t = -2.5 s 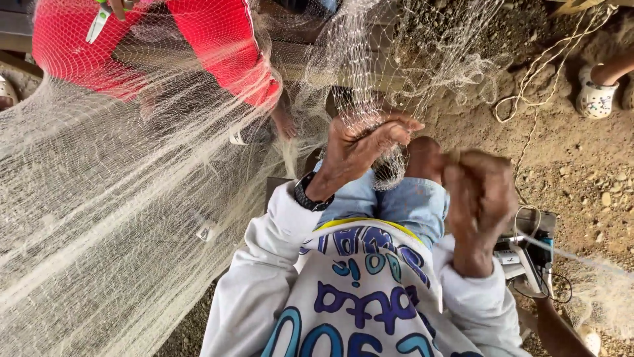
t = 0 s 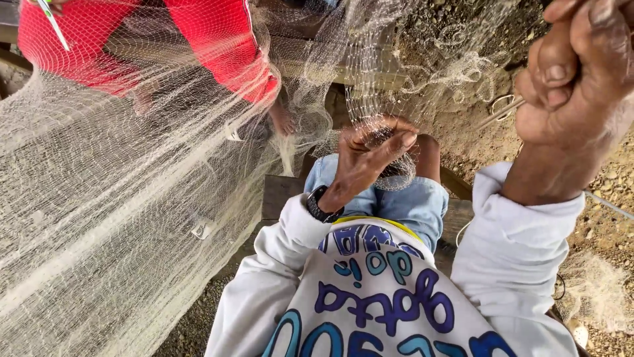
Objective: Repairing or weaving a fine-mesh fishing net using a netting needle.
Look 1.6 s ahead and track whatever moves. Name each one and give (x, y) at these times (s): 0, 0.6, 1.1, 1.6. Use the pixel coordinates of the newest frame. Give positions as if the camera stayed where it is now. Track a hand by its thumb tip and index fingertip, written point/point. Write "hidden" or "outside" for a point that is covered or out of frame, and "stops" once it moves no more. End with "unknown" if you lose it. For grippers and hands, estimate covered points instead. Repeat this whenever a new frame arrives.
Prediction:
fine-mesh white fishing net: (374, 121) (383, 123) (387, 121) (369, 118)
thin netting needle: (505, 110) (499, 101) (501, 107) (541, 159)
left hand: (410, 135)/(410, 136) (368, 130)/(417, 128) (392, 127)/(419, 132) (392, 137)/(401, 122)
right hand: (598, 5)/(556, 19) (578, 3)/(567, 29) (599, 5)/(566, 16) outside/(615, 89)

